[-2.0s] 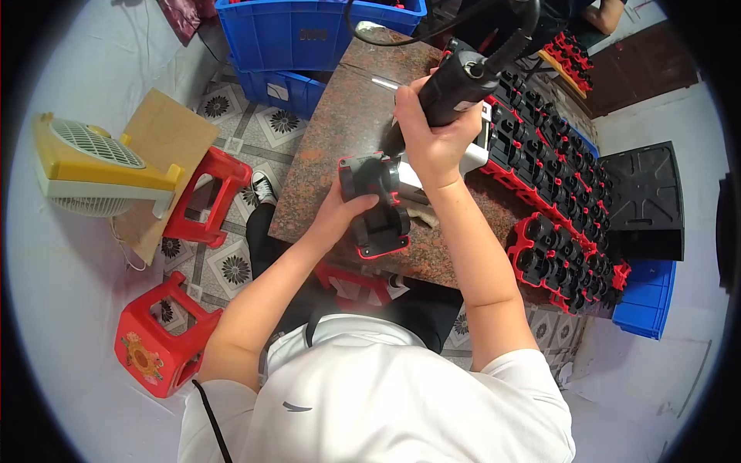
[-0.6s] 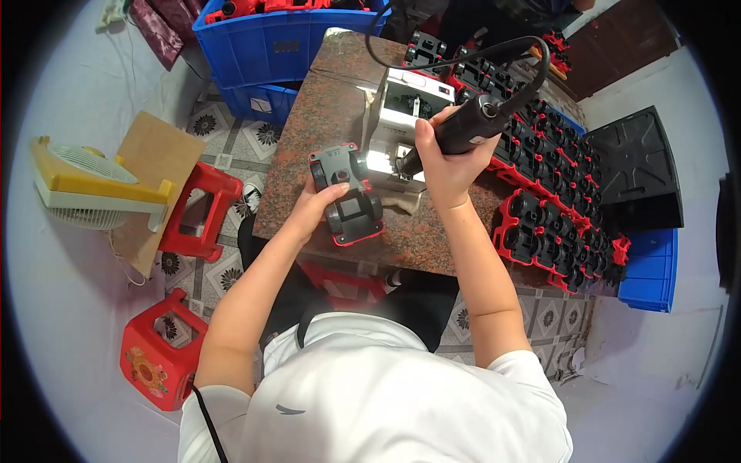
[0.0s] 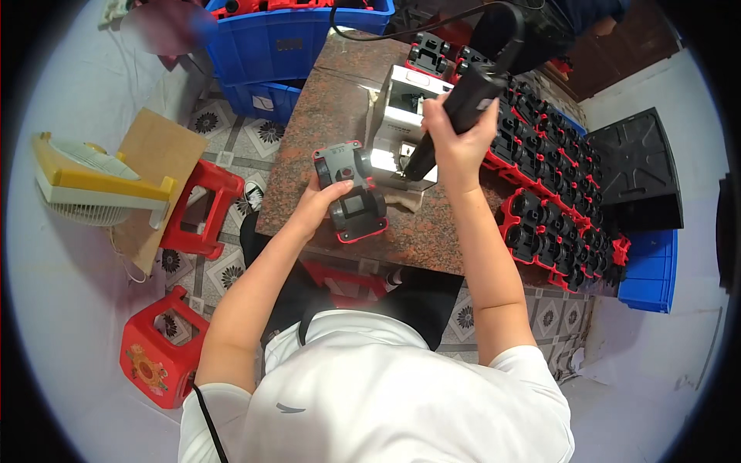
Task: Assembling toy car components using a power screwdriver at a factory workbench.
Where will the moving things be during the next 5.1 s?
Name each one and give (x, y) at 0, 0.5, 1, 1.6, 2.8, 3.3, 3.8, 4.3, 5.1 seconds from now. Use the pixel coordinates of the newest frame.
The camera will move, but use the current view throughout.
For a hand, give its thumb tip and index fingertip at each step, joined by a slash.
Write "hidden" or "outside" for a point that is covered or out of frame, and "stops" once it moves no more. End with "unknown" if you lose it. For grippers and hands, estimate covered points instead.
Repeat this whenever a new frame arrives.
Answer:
black power screwdriver: (460, 116) (458, 131) (461, 138) (381, 84) (337, 79) (337, 72) (453, 64) (492, 181) (413, 174)
red and black toy car: (350, 192) (351, 191) (350, 191) (354, 193) (355, 196) (354, 192) (355, 196) (330, 184) (206, 47)
left hand: (348, 182)/(340, 171) (348, 183)/(341, 170) (347, 182)/(340, 169) (350, 183)/(343, 169) (350, 184)/(342, 159) (353, 182)/(341, 158) (355, 188)/(347, 176) (331, 190)/(310, 159) (197, 36)/(213, 34)
right hand: (428, 100)/(458, 92) (424, 120)/(470, 99) (426, 126)/(472, 104) (343, 71)/(387, 52) (290, 89)/(329, 62) (300, 80)/(334, 56) (484, 52)/(446, 15) (537, 172)/(496, 126) (427, 174)/(404, 157)

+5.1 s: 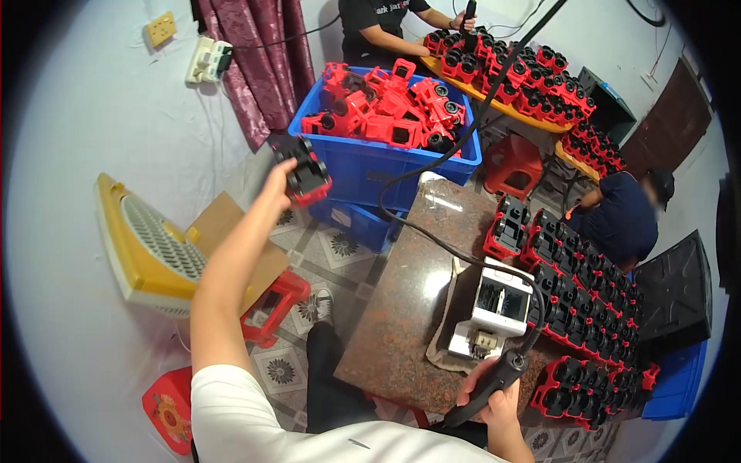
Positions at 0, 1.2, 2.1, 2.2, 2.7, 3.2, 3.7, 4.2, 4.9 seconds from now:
black power screwdriver: (486, 388) (483, 389) (501, 429) (509, 429) (504, 434) (523, 435) (517, 399) (519, 393) (534, 447)
left hand: (294, 157)/(310, 158) (332, 393)/(337, 379) (406, 413)/(411, 404) (412, 425)/(417, 416) (403, 421)/(406, 408) (410, 389)/(416, 383) (444, 332)/(435, 302) (441, 330)/(437, 298) (557, 367)/(545, 350)
right hand: (497, 397)/(481, 365) (482, 394)/(492, 365) (531, 425)/(525, 400) (543, 423)/(534, 400) (523, 433)/(526, 406) (536, 430)/(544, 407) (503, 401)/(517, 382) (504, 419)/(519, 391) (519, 462)/(540, 438)

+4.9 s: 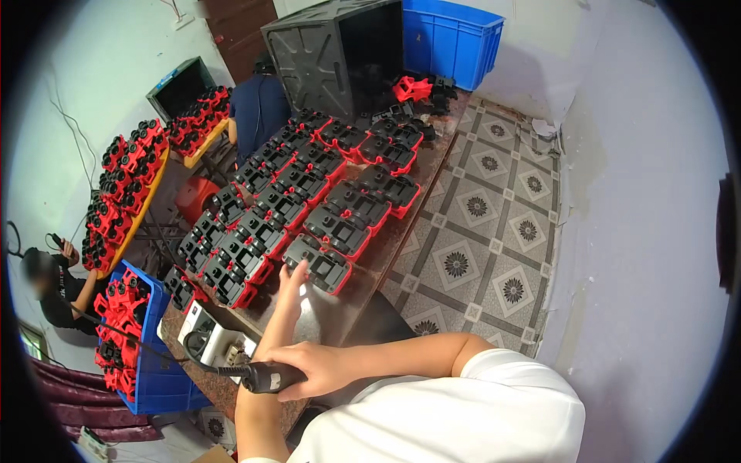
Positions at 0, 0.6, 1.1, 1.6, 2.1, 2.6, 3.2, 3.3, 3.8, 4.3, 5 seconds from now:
black power screwdriver: (276, 377) (270, 359) (217, 345) (205, 346) (208, 351) (209, 349) (199, 348) (201, 356) (206, 382) (207, 387) (209, 354)
red and black toy car: (317, 264) (312, 387) (231, 405) stops
left hand: (302, 262)/(296, 263) (301, 368)/(295, 348) (235, 402)/(232, 396) (229, 393)/(230, 388) stops
right hand: (285, 398)/(267, 369) (279, 383)/(256, 348) (208, 355)/(202, 330) (199, 358)/(186, 334) (200, 362)/(189, 340) (202, 360)/(189, 337) (194, 359)/(184, 343) (191, 365)/(182, 350) (208, 400)/(192, 380) (212, 404)/(194, 391) (204, 365)/(192, 346)

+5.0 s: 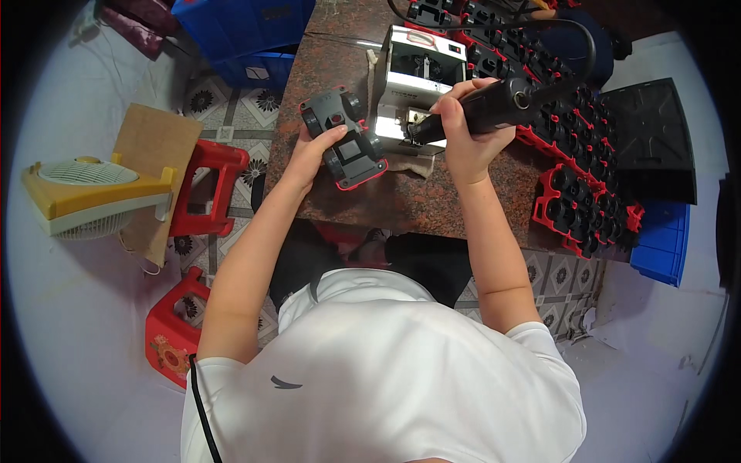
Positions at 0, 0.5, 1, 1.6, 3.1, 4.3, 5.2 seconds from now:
black power screwdriver: (475, 112) (483, 110) (480, 113) (481, 111) (398, 144) (487, 110) (468, 75)
right hand: (437, 99)/(470, 78) (448, 95)/(483, 76) (446, 98)/(478, 80) (448, 95)/(480, 79) (337, 170)/(362, 121) (455, 89)/(488, 77) (442, 50)/(456, 43)

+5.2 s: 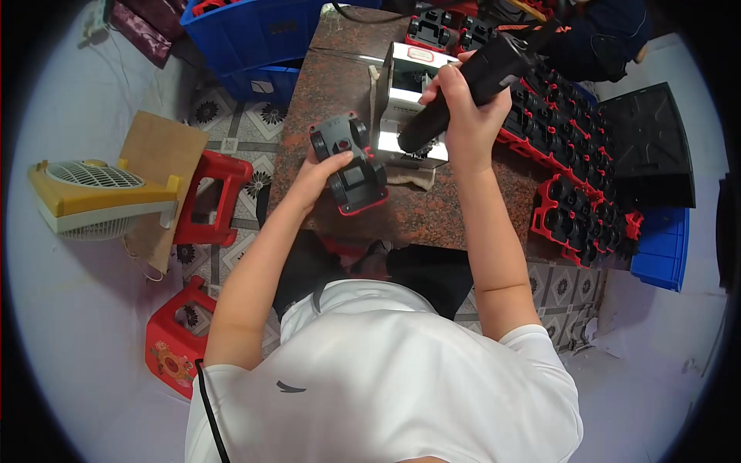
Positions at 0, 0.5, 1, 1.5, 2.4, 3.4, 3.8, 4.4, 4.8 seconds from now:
black power screwdriver: (465, 90) (415, 60) (388, 52) (396, 63) (480, 131) (352, 66) (334, 61) (436, 29) (483, 214)
red and black toy car: (348, 164) (351, 167) (352, 168) (352, 174) (354, 173) (358, 174) (359, 177) (358, 169) (257, 116)
left hand: (347, 152)/(341, 139) (351, 158)/(346, 138) (352, 159)/(349, 138) (349, 159)/(347, 142) (354, 163)/(347, 147) (357, 166)/(355, 144) (359, 163)/(353, 141) (355, 162)/(351, 145) (244, 107)/(265, 101)
right hand: (441, 66)/(454, 59) (377, 48)/(401, 38) (339, 57)/(371, 36) (350, 65)/(382, 43) (438, 119)/(472, 102) (302, 75)/(331, 49) (281, 79)/(311, 46) (371, 23)/outside (457, 221)/(479, 180)

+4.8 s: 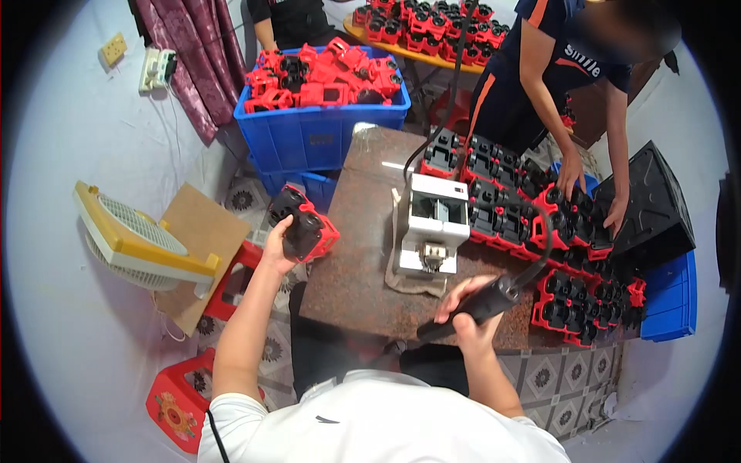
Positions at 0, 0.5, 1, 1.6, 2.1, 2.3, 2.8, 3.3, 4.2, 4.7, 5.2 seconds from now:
black power screwdriver: (472, 310) (447, 323) (447, 321) (515, 361) (520, 365) (543, 381) (531, 295) (472, 247) (475, 252) (456, 264) (436, 263)
red and black toy car: (302, 225) (339, 38) hidden hidden hidden hidden hidden hidden hidden hidden hidden
red and black toy car: (552, 220) (552, 220) (552, 220) (546, 218) (558, 233) (508, 304) (364, 269) (374, 265) stops
left hand: (293, 215)/(310, 213) (333, 79)/(332, 86) (394, 303)/(388, 304) (554, 212)/(534, 201) (554, 223)/(553, 225) (502, 298)/(506, 296) (356, 265)/(357, 255) (370, 258)/(364, 250) stops
right hand: (453, 316)/(470, 286) (418, 334)/(433, 312) (421, 346)/(439, 307) (491, 383)/(515, 350) (490, 393)/(516, 354) (512, 408)/(521, 387) (511, 296)/(539, 265) (444, 238)/(469, 223) (450, 244)/(464, 226) (418, 268)/(437, 248) (399, 269)/(415, 252)

